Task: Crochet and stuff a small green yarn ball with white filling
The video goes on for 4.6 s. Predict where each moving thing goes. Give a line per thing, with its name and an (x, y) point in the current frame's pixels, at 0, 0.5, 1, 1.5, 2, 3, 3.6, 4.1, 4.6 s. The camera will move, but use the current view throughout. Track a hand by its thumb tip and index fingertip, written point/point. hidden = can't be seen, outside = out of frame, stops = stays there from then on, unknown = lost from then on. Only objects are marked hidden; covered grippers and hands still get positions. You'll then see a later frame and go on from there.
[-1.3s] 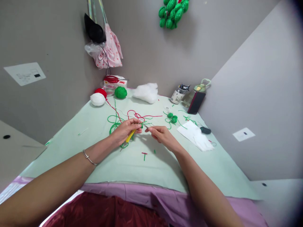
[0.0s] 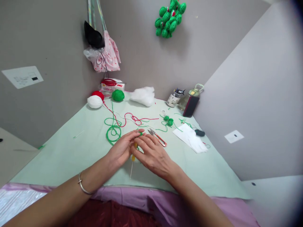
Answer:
yellow-handled crochet hook: (134, 154) (165, 149) (160, 156) (159, 156) (157, 152) (177, 152) (173, 166) (165, 159) (165, 160)
small green crochet piece: (141, 134) (147, 144) (144, 147) (143, 149) (143, 150) (160, 149) (155, 158) (151, 152) (149, 154)
left hand: (141, 134)/(142, 132) (150, 146)/(148, 144) (146, 147)/(143, 148) (144, 148)/(143, 149) (145, 149)/(144, 151) unknown
right hand: (139, 149)/(130, 149) (155, 145)/(149, 142) (148, 148)/(149, 146) (146, 150)/(147, 149) (144, 150)/(145, 148) (166, 146)/(168, 147) (157, 159)/(162, 161) (155, 152)/(152, 148) (152, 153)/(152, 150)

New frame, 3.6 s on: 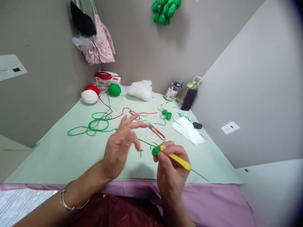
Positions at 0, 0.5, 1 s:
yellow-handled crochet hook: (175, 158) (166, 151) (165, 152)
small green crochet piece: (156, 151) (151, 146) (149, 147)
left hand: (134, 127)/(142, 149) (151, 142)/(152, 131) (150, 146)/(151, 133)
right hand: (158, 152)/(163, 154) (156, 145)/(152, 142) (153, 146)/(152, 144)

